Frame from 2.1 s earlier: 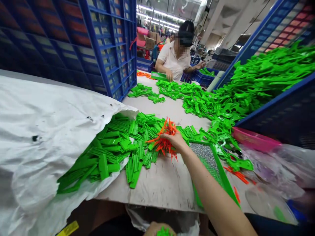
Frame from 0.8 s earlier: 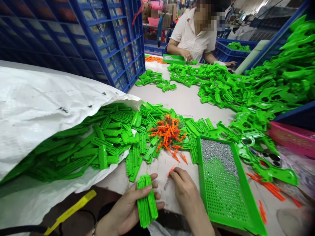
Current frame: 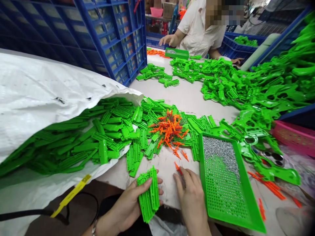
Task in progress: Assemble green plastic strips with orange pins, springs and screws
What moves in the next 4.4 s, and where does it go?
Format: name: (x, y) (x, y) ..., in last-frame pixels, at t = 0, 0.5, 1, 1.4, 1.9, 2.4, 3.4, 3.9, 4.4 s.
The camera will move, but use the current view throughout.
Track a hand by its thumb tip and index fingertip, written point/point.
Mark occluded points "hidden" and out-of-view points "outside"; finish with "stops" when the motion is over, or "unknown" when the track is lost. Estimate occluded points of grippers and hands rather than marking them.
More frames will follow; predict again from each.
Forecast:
bunch of green plastic strips: (149, 194) (150, 197) (140, 199) (137, 198) (139, 198) (147, 198) (151, 195) (177, 203) (202, 227)
orange pin with spring: (178, 168) (156, 174) (145, 177) (142, 178) (145, 178) (152, 178) (157, 171) (187, 176) (220, 205)
green plastic cover strip: (151, 149) (151, 149) (151, 149) (153, 151) (168, 173) (161, 187) (162, 187) (188, 199) (214, 234)
dark blue electric screwdriver: hidden (255, 233) (255, 233) (255, 233) (255, 233) (255, 233) hidden hidden outside
left hand: (153, 180)/(155, 174) (157, 187)/(159, 179) (145, 185)/(148, 179) (142, 185)/(144, 180) (145, 185)/(145, 180) (155, 190)/(156, 179) (160, 184)/(163, 179) (189, 192)/(189, 187) (222, 228)/(219, 226)
right hand: (178, 174)/(178, 167) (161, 185)/(155, 178) (156, 171)/(150, 170) (149, 161)/(152, 161) (172, 179)/(170, 172) (165, 196)/(162, 180) (166, 201)/(166, 193) unknown

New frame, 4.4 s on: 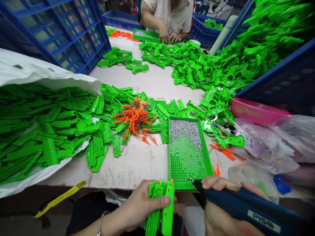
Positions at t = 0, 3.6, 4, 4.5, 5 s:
bunch of green plastic strips: (156, 206) (119, 202) (114, 199) (106, 197) (98, 195)
dark blue electric screwdriver: (251, 208) hidden (174, 203) stops
orange pin with spring: (153, 140) (153, 140) (156, 143) (143, 142) (130, 142)
left hand: (172, 201)/(173, 200) (128, 188)/(136, 178) (120, 179)/(130, 174) (112, 179)/(119, 172) (104, 179)/(112, 172)
right hand: (268, 235)/(242, 185) (148, 177)/(150, 167) (157, 145)/(154, 146) (127, 148)/(122, 150) (122, 145)/(125, 147)

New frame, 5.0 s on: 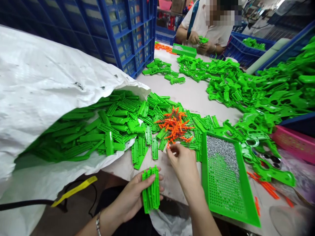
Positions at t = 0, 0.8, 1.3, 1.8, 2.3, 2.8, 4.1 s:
bunch of green plastic strips: (151, 189) (155, 189) (156, 188) (147, 189) (148, 185) (152, 185) (197, 207)
orange pin with spring: (169, 146) (163, 174) (162, 175) (152, 174) (152, 170) (156, 171) (212, 185)
green plastic cover strip: (163, 143) (163, 143) (163, 143) (163, 140) (173, 156) (162, 176) (203, 205)
left hand: (156, 176)/(159, 171) (159, 180)/(160, 171) (164, 184)/(163, 171) (151, 177)/(150, 172) (151, 173)/(150, 169) (157, 179)/(156, 169) (207, 199)/(209, 196)
right hand: (168, 149)/(169, 151) (168, 183)/(163, 177) (168, 188)/(161, 177) (166, 152)/(158, 144) (177, 175)/(177, 176) (167, 187)/(164, 173) unknown

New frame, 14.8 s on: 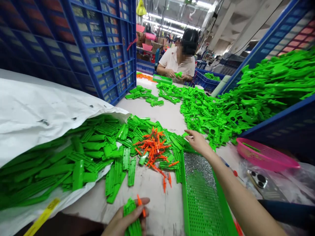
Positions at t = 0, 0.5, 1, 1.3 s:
bunch of green plastic strips: hidden (134, 224) (123, 233) (124, 233)
orange pin with spring: hidden (143, 197) (149, 191) (133, 205)
right hand: (184, 136)/(182, 133) (146, 209)/(142, 200) (151, 203)/(150, 194) (139, 220)/(133, 207)

